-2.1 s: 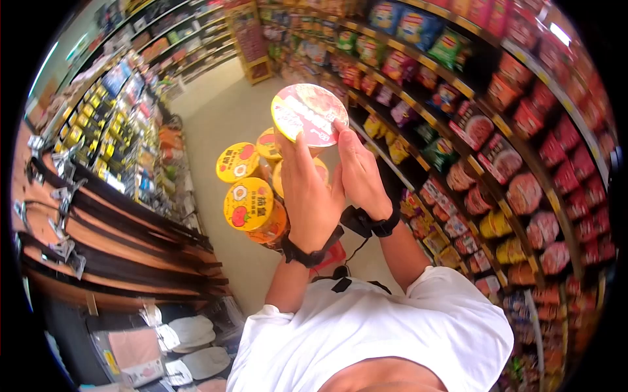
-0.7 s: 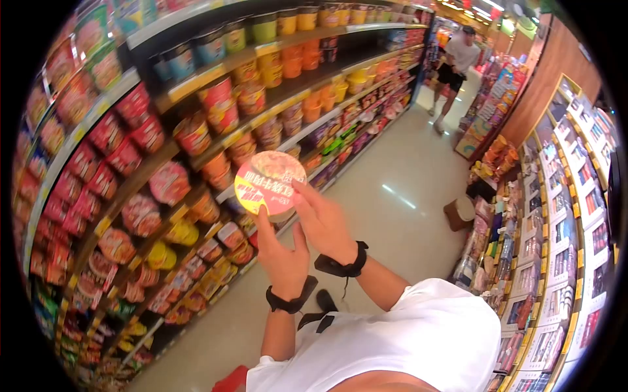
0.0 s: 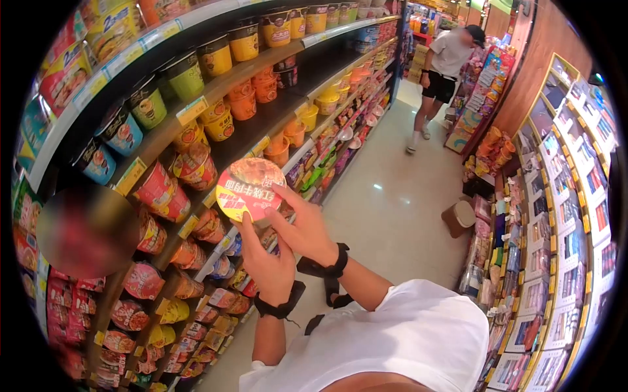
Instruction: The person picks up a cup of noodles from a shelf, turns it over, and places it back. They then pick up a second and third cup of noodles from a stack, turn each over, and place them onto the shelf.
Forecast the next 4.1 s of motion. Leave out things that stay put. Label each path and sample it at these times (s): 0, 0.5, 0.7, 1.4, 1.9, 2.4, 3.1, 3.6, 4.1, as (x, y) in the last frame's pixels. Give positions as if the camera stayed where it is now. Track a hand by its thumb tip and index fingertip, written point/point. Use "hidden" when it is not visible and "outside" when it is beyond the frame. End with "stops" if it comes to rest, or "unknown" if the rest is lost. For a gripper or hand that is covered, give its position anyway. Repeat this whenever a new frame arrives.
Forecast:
red instant noodle cup: (251, 190) (219, 142) (201, 143) (195, 150) (190, 147) stops
left hand: (278, 230)/(244, 211) (246, 166)/(218, 150) (227, 161)/(199, 148) (213, 156)/(181, 148) (222, 187)/(203, 169) (275, 295)/(250, 275) outside unknown
right hand: (271, 209)/(277, 183) (236, 144)/(241, 127) (216, 141)/(219, 127) (195, 144)/(205, 120) (206, 181)/(208, 167) (257, 292)/(240, 277) outside unknown

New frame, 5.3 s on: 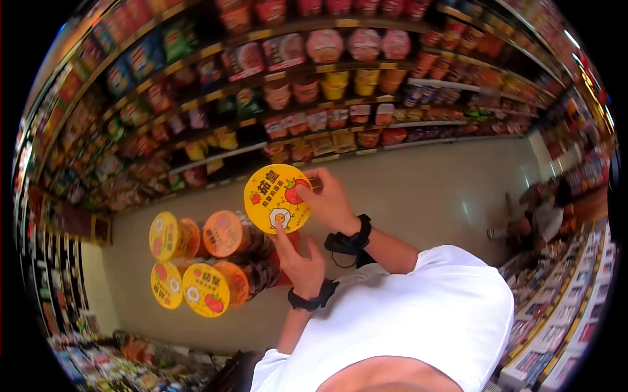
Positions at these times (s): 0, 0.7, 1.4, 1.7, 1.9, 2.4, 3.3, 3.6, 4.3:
yellow tomato-egg noodle cup: (279, 198) (472, 154) (493, 93) (495, 80) (499, 72) (498, 53) (486, 42) (488, 43) (493, 47)
left hand: (308, 236)/(275, 220) (464, 184)/(463, 162) (482, 110)/(483, 97) (487, 95)/(489, 84) (491, 86)/(492, 75) (492, 67)/(490, 57) (479, 52)/(473, 42) (478, 52)/(473, 43) (482, 83)/(475, 73)
right hand: (297, 184)/(302, 175) (482, 155)/(480, 155) (500, 104)/(499, 107) (502, 91)/(501, 92) (504, 82)/(502, 83) (501, 64)/(500, 63) (483, 49)/(482, 45) (485, 53)/(484, 47) (482, 69)/(478, 64)

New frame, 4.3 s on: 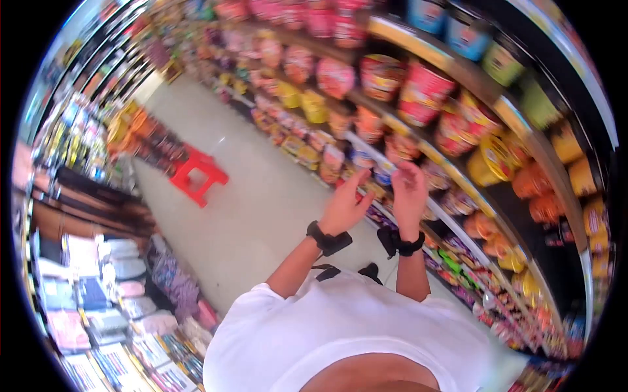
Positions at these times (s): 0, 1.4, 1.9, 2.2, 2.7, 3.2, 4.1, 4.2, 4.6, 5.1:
yellow tomato-egg noodle cup: hidden (115, 133) (115, 133) (115, 133) (117, 133) (113, 137) (168, 179) (179, 185) (253, 194) (376, 231)
left hand: (371, 192)/(365, 165) (145, 173)/(138, 167) (123, 159)/(119, 153) (120, 145)/(117, 144) (113, 142)/(112, 142) (108, 145)/(108, 143) (164, 170)/(164, 164) (176, 172)/(176, 165) (248, 175)/(251, 166) (353, 207)/(362, 200)
right hand: (394, 171)/(402, 161) (130, 178)/(131, 171) (113, 161)/(114, 156) (116, 142)/(120, 134) (120, 133)/(125, 126) (117, 139)/(120, 136) (173, 194)/(177, 194) (185, 201)/(189, 202) (259, 219)/(264, 221) (378, 256)/(384, 259)

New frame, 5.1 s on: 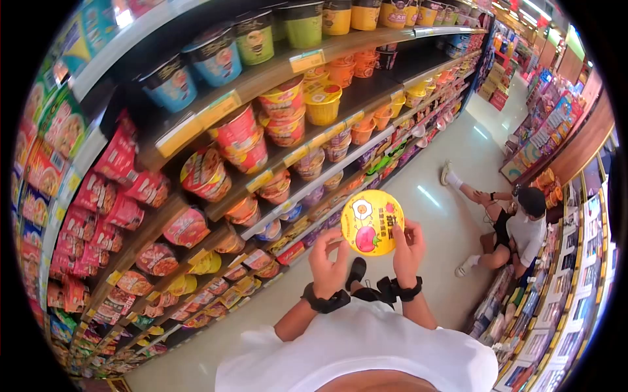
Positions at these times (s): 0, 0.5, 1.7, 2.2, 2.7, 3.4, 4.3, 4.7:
yellow tomato-egg noodle cup: (373, 222) (363, 99) (324, 82) stops
left hand: (345, 242)/(339, 231) (353, 135)/(337, 121) (369, 158)/(353, 152) (390, 290)/(374, 294) (379, 391)/outside outside unknown
right hand: (394, 224)/(397, 218) (380, 116)/(380, 89) (354, 119)/(348, 101) (383, 298)/(367, 302) outside outside unknown

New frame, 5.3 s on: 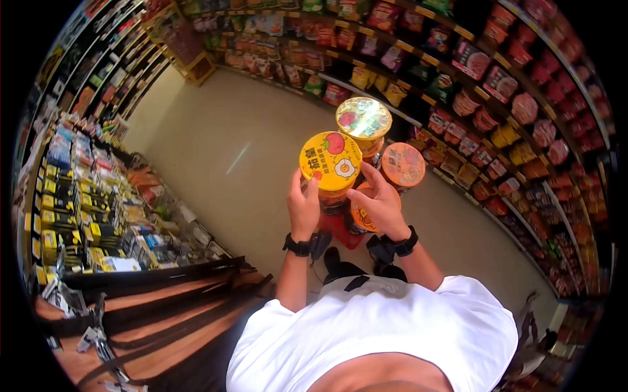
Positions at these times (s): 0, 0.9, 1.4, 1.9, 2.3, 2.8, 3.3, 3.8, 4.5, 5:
yellow tomato-egg noodle cup: (331, 162) (519, 280) (551, 270) (576, 258) (589, 245) (595, 236) (599, 220) stops
left hand: (312, 175)/(306, 163) (511, 293)/(518, 276) (549, 270)/(554, 257) (571, 263)/(581, 243) (583, 248)/(590, 232) (590, 238)/(594, 225) (596, 224)/(599, 212) (595, 223)/(597, 210) (589, 233)/(592, 223) (564, 247)/(566, 240)
right hand: (349, 191)/(359, 163) (527, 288)/(530, 281) (554, 280)/(553, 279) (575, 270)/(575, 270) (590, 254)/(590, 255) (596, 243)/(596, 246) (599, 224)/(600, 224) (598, 218)/(599, 215) (591, 225)/(593, 219) (569, 254)/(567, 242)

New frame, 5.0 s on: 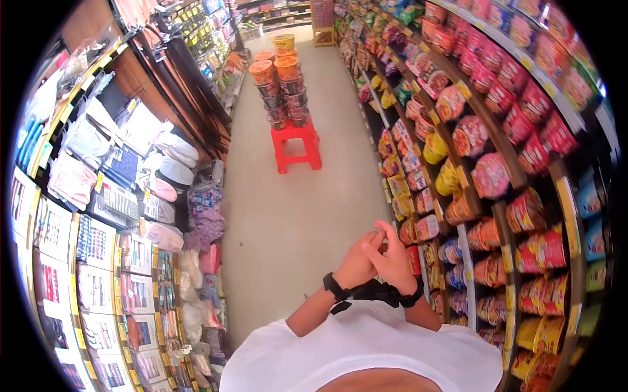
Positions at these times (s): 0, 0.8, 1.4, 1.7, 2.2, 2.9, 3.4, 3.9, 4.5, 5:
yellow tomato-egg noodle cup: (284, 44) (284, 44) (284, 44) (284, 44) (285, 44) (313, 41) (370, 120) (416, 252) (489, 359) outside
left hand: (384, 254)/(387, 229) (306, 118)/(307, 117) (287, 55)/(284, 49) (285, 44)/(278, 41) (285, 43)/(278, 41) (294, 51)/(297, 38) (327, 119)/(352, 102) (374, 229)/(413, 224) (463, 337)/(500, 331) (499, 391)/(527, 382)
right hand: (366, 242)/(378, 219) (296, 107)/(297, 107) (289, 52)/(297, 46) (292, 43)/(300, 42) (288, 39)/(293, 40) (305, 42)/(318, 38) (349, 126)/(367, 134) (392, 258)/(402, 275) (473, 372)/(474, 381) outside

